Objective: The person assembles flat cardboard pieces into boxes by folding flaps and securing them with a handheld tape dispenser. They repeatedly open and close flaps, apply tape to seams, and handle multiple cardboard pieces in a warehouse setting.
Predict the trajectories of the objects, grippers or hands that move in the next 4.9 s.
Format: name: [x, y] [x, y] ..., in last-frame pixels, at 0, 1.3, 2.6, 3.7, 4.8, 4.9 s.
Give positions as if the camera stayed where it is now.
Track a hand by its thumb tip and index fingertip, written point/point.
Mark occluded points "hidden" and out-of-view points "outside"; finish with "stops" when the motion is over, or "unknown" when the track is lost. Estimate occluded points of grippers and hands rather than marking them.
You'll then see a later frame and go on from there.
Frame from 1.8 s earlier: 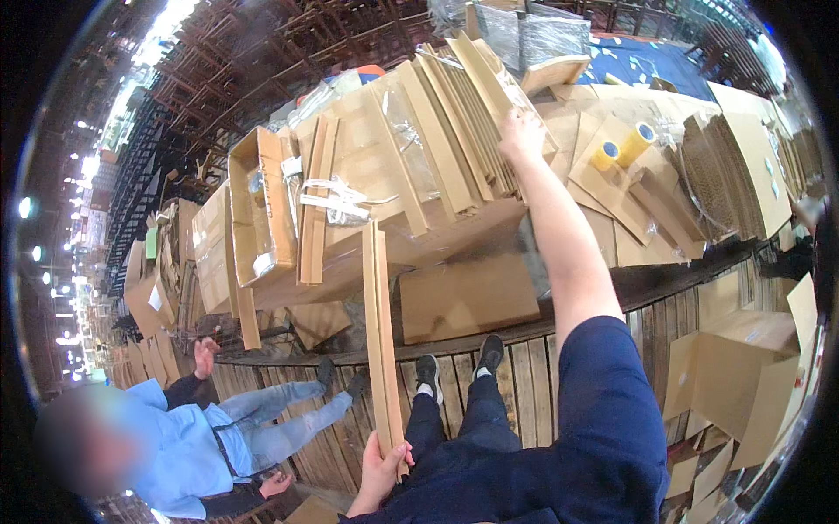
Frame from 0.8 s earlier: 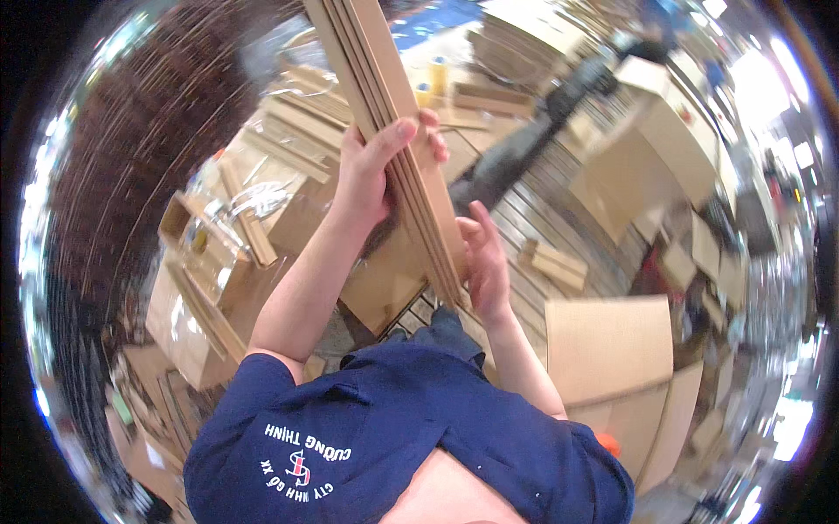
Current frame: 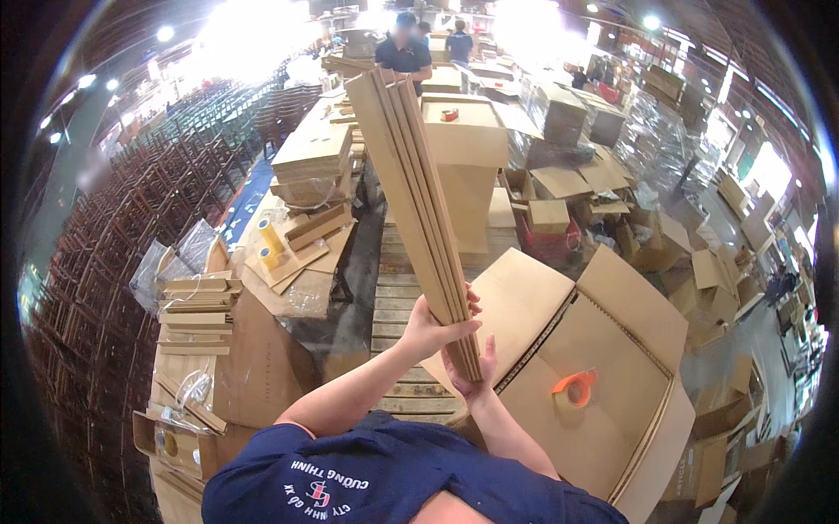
bundle of cardboard edge protectors: [422, 216] [521, 344] hidden hidden hidden hidden
cardboard edge protector strip: hidden hidden [609, 387] [633, 456] stops
large open cardboard box: [577, 386] [577, 386] [577, 386] [591, 422] [593, 432] [593, 433]
left hand: [476, 326]/[470, 286] [497, 367]/[505, 364] [580, 425]/[581, 396] [597, 501]/[605, 472] [605, 507]/[607, 483] [607, 509]/[608, 485]
right hand: [496, 334]/[456, 324] [507, 374]/[500, 366] [617, 418]/[617, 412] [586, 507]/[602, 483] [655, 424]/[661, 387] [655, 425]/[661, 388]

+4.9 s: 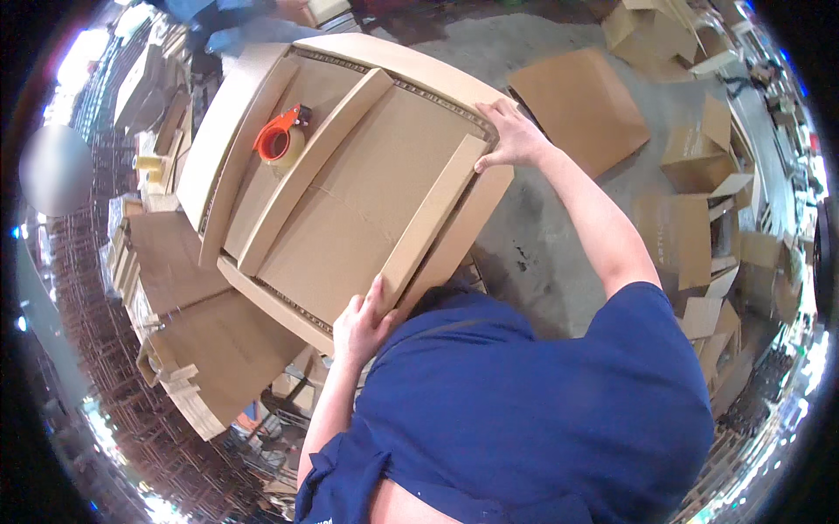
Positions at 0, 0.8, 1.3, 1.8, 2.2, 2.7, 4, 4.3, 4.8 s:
cardboard edge protector strip: [430, 219] [425, 244] [431, 234] [428, 272] [378, 349] [359, 373] [319, 355] [309, 361] [320, 355]
large open cardboard box: [354, 190] [361, 192] [362, 188] [373, 209] [342, 233] stops
left hand: [394, 311]/[377, 273] [297, 389]/[291, 347] [285, 394]/[277, 361] [379, 325]/[374, 327] [327, 334]/[325, 339] [312, 381]/[312, 369] [293, 360]/[278, 335] [277, 359]/[265, 343] [221, 367]/[235, 377]
right hand: [478, 166]/[478, 102] [487, 157]/[492, 96] [495, 148]/[496, 96] [500, 171]/[501, 119] [438, 298]/[419, 268] [361, 361]/[329, 342] [317, 351]/[284, 313] [313, 349]/[279, 314] [309, 352]/[282, 318]

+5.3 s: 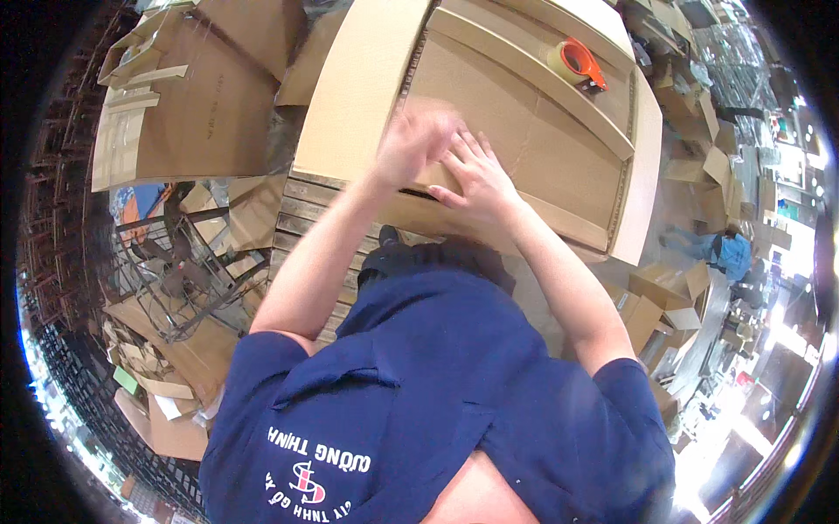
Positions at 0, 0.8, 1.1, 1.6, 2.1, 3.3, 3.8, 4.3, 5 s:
cardboard edge protector strip: [511, 210] [498, 230] [479, 225] [511, 266] hidden [543, 304] stops
cardboard edge protector strip: [583, 26] [583, 26] [583, 26] [583, 26] hidden [572, 105] [565, 48] [513, 21] [511, 30]
large open cardboard box: [511, 131] [511, 131] [505, 133] [531, 140] [539, 12] [539, 12] [521, 146] [487, 160] [487, 160]
left hand: [447, 130]/[444, 154] [478, 109]/[478, 90] [384, 39]/[354, 55] [409, 154]/[420, 198] [387, 342]/[422, 325] [464, 139]/[473, 127] [437, 68]/[422, 67] [465, 37]/[488, 54] [483, 57]/[489, 56]
right hand: [433, 192]/[434, 144] [569, 214]/[586, 184] [569, 225]/[582, 206] [556, 246]/[584, 247] [433, 207]/[473, 198] [523, 126]/[552, 141] [483, 80]/[533, 102] [351, 69]/[404, 83] [362, 57]/[413, 71]

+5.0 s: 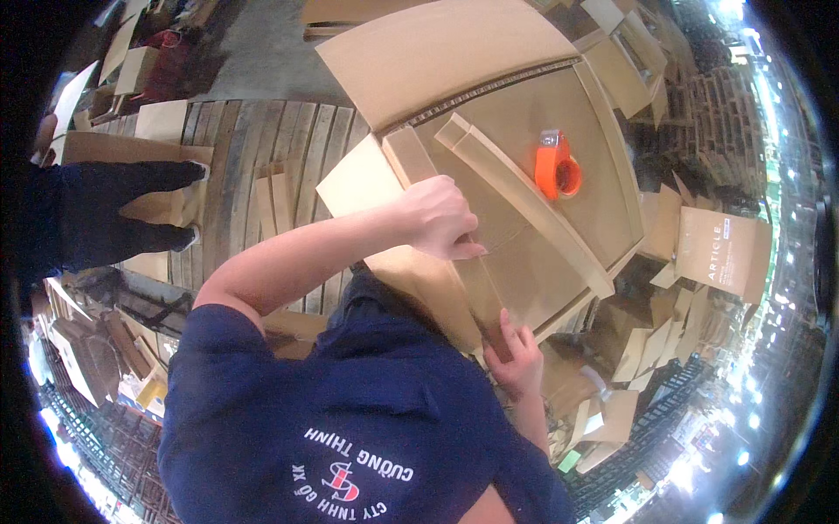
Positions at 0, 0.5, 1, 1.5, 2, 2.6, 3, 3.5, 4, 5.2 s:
cardboard edge protector strip: [616, 144] [616, 144] [616, 144] [616, 144] [616, 144] [616, 144] [616, 144] [616, 144] [616, 144] [601, 191]
cardboard edge protector strip: [452, 236] [444, 228] [447, 238] [505, 289] [330, 269] [327, 292] [370, 269] [427, 338] [429, 282] [484, 273]
cardboard edge protector strip: [531, 199] [531, 199] [531, 199] [531, 199] [531, 199] [499, 155] [511, 161] stops
large open cardboard box: [505, 196] [505, 196] [505, 196] [508, 184] [477, 166] [486, 183] stops
left hand: [477, 251]/[448, 231] [466, 233]/[440, 211] [459, 226]/[435, 206] [461, 346]/[449, 321] [390, 393]/[369, 394] [396, 365]/[388, 368] [442, 359]/[423, 364] [411, 390]/[400, 362] [429, 308]/[437, 262] [476, 296]/[485, 258]
right hand: [485, 343]/[500, 306] [476, 325]/[490, 287] [476, 338]/[495, 296] [549, 347]/[542, 336] [413, 308]/[375, 304] [513, 289]/[517, 276] [568, 177]/[598, 148] [578, 188]/[591, 152] [602, 189]/[615, 158] [576, 245]/[599, 218]

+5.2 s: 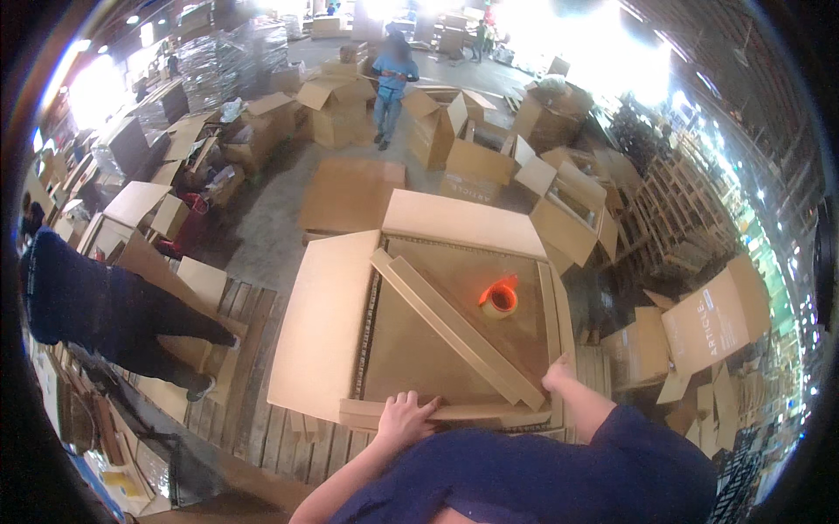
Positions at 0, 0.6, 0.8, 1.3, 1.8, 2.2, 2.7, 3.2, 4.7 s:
cardboard edge protector strip: [552, 334] [578, 328] [543, 278] [492, 292] [489, 280] stops
cardboard edge protector strip: [446, 414] [451, 414] [453, 420] [472, 425] [497, 418] [502, 419] [516, 417] [465, 424] [482, 406]
large open cardboard box: [446, 327] [446, 327] [446, 327] [446, 327] [486, 352] [486, 350] [481, 348] [466, 343] [466, 343]
left hand: [436, 428]/[441, 398] [434, 430]/[439, 399] [432, 433]/[434, 409] [411, 439]/[442, 407] [424, 435]/[457, 407] [431, 433]/[470, 408] [448, 436]/[481, 407] [440, 417]/[426, 410] [460, 399]/[451, 412]
right hand: [543, 387]/[561, 359] [602, 381]/[605, 346] [550, 341]/[562, 309] [534, 344]/[537, 308] [538, 432]/[581, 388] [540, 431]/[583, 389] [557, 420]/[577, 392] [514, 406]/[515, 380] [546, 389]/[541, 366]

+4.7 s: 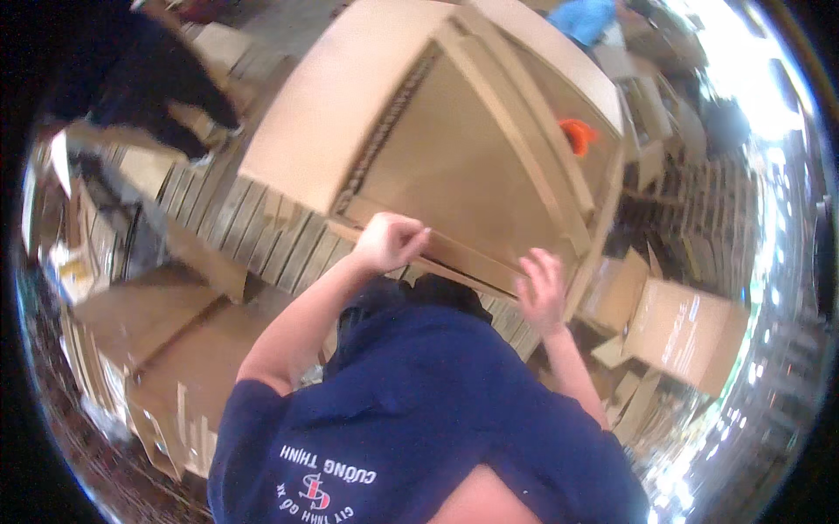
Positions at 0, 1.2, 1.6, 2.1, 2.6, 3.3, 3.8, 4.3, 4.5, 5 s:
cardboard edge protector strip: [446, 254] [398, 256] stops
cardboard edge protector strip: [518, 131] [520, 160] [565, 166] [611, 177] [597, 189] [611, 158] [601, 149] [586, 153] [596, 177] [610, 185]
large open cardboard box: [472, 164] [472, 164] [464, 175] [501, 189] [517, 183] [504, 186] [500, 186] [503, 199] stops
left hand: [428, 232]/[410, 242] [512, 236]/[480, 215] [526, 301]/[510, 268] [614, 251]/[575, 237] [626, 267]/[604, 267] [626, 262]/[614, 243] [618, 245]/[606, 228] [598, 218]/[574, 221] [596, 244]/[591, 249] [611, 238]/[589, 243]
right hand: [519, 279]/[530, 251] [561, 279]/[551, 272] [575, 170]/[568, 140] [584, 210]/[574, 166] [508, 62]/[486, 53] [533, 92]/[495, 41] [519, 74]/[494, 45] [493, 74]/[474, 44] [588, 187]/[570, 192] [604, 207]/[589, 218]

